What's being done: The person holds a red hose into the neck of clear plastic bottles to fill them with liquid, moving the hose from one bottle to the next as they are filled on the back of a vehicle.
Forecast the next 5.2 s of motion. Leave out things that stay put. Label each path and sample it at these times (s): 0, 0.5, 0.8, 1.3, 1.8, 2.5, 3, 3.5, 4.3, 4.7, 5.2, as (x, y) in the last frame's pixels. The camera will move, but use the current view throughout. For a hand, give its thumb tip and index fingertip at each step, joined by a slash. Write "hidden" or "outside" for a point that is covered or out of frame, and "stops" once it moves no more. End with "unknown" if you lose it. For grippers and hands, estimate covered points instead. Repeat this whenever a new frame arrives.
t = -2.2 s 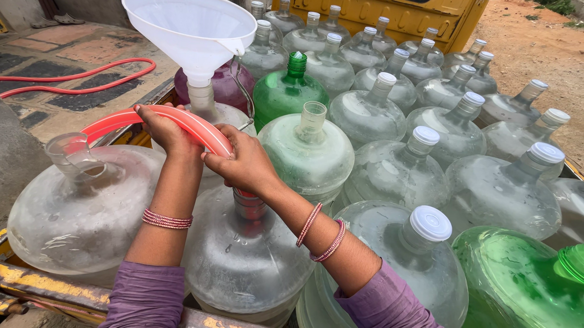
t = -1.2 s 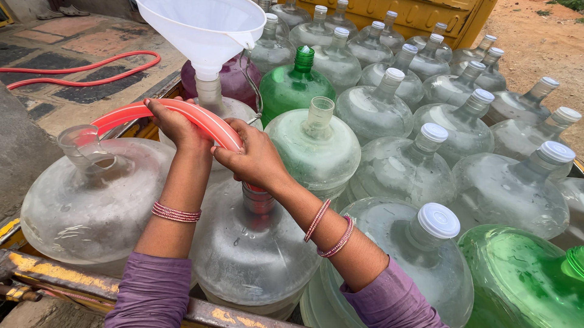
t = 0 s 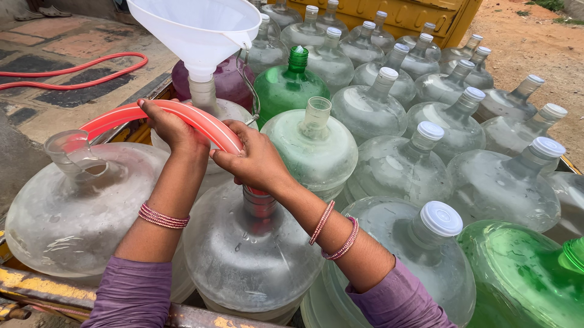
left hand: (136, 105)/(168, 104) (139, 103)/(161, 102) (138, 104)/(160, 103) (138, 107)/(156, 105) (136, 111)/(154, 106) (137, 110)/(158, 108) stops

